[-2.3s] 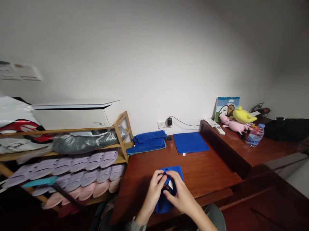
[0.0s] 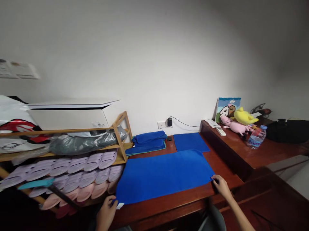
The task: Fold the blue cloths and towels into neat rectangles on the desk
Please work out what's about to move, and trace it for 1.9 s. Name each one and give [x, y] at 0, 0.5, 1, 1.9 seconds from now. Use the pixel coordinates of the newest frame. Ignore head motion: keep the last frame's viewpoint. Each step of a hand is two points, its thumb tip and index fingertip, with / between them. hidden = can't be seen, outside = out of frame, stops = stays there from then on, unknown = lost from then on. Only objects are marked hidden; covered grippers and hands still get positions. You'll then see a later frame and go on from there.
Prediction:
blue microfiber towel: [164, 175] [166, 183] [167, 183] [168, 185]
right hand: [211, 178]/[211, 179] [220, 189]/[217, 189] [198, 172]/[196, 167] [181, 162]/[182, 156]

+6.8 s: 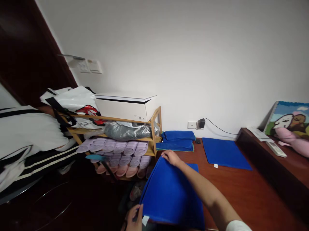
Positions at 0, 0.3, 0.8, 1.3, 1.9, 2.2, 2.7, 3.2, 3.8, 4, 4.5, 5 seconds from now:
blue microfiber towel: [171, 192] [177, 177] [208, 184] [206, 198] [189, 190] [187, 189] [191, 190] [190, 191] [186, 187] [186, 186] [187, 190] [188, 190]
left hand: [140, 202]/[140, 203] [153, 177]/[149, 175] [172, 159]/[167, 157] [167, 163]/[163, 161] [184, 175]/[185, 169] [179, 182]/[177, 172] [181, 182]/[180, 173] [179, 185]/[176, 174] [201, 173]/[201, 166] [196, 171]/[196, 164] [174, 165]/[172, 159] [197, 171]/[197, 164]
right hand: [163, 156]/[162, 156] [200, 146]/[199, 146] [249, 158]/[244, 158] [248, 168]/[246, 168] [197, 187]/[197, 178] [196, 188]/[194, 176] [205, 183]/[206, 174] [204, 171]/[204, 164] stops

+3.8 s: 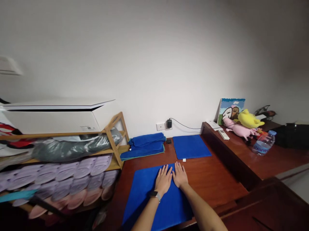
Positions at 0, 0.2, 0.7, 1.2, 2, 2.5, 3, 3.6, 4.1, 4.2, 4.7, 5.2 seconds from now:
left hand: [170, 174]/[171, 168] [166, 174]/[167, 167] [143, 175]/[142, 168] [167, 174]/[168, 167] [160, 173]/[161, 166] [147, 177]/[146, 169] [146, 177]/[143, 169] [154, 185]/[152, 176] [144, 188]/[141, 179] [146, 187]/[142, 178] [154, 194]/[153, 183] [141, 198]/[137, 186]
right hand: [174, 171]/[175, 163] [174, 171]/[175, 163] [173, 170]/[175, 162] [173, 170]/[174, 162] [174, 170]/[175, 162] [173, 169]/[175, 162] [173, 176]/[174, 168] [173, 176]/[175, 167] [175, 185]/[176, 175] [175, 186]/[176, 176] [175, 186]/[177, 176] [177, 193]/[178, 182]

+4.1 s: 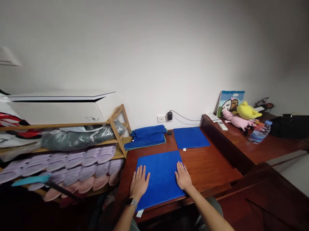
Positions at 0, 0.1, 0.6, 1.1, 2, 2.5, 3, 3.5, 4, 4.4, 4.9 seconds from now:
blue microfiber towel: [161, 178] [161, 178] [160, 178] [161, 177] [160, 179] [160, 179] [161, 180] [175, 189] [191, 184] [192, 145] [191, 124]
left hand: [148, 174]/[144, 167] [149, 174]/[145, 166] [157, 179]/[155, 170] [145, 182]/[141, 173] [143, 191]/[140, 181] [134, 210]/[137, 207] unknown
right hand: [176, 171]/[177, 163] [175, 172]/[177, 164] [176, 172]/[177, 164] [177, 178]/[178, 168] [177, 179]/[178, 170] [187, 201]/[180, 195] [194, 196]/[185, 193] [221, 167]/[208, 160] [230, 165]/[220, 163] [214, 127]/[211, 127] [212, 125]/[209, 124]

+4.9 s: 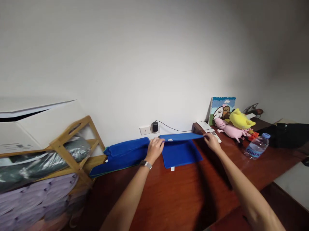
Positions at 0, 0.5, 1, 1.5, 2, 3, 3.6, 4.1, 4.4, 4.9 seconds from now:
blue microfiber towel: [181, 137] [181, 151] [182, 154] stops
blue microfiber towel: [127, 148] [127, 148] [127, 148] [125, 151] [117, 148] outside outside outside outside outside
left hand: [163, 142]/[165, 142] [166, 170]/[171, 168] [113, 202]/[116, 194] [106, 209]/[110, 199] [106, 208]/[110, 198] [110, 218]/[113, 206] outside/[139, 225] outside/[136, 217] outside/[139, 227] outside/[107, 221]
right hand: [205, 138]/[202, 136] [202, 162]/[199, 161] [181, 170]/[178, 168] [138, 156]/[136, 156] [131, 142]/[129, 136] [115, 217]/[123, 200] [128, 215]/[140, 176] [128, 230]/[130, 212] outside/[137, 224] [182, 211]/[180, 197]

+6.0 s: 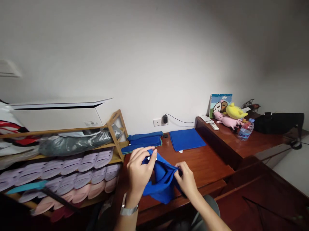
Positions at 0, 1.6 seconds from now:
blue microfiber towel: [161, 179] [174, 197]
left hand: [155, 150]/[154, 158] [107, 172]/[106, 172]
right hand: [177, 171]/[174, 169] [227, 175]/[229, 176]

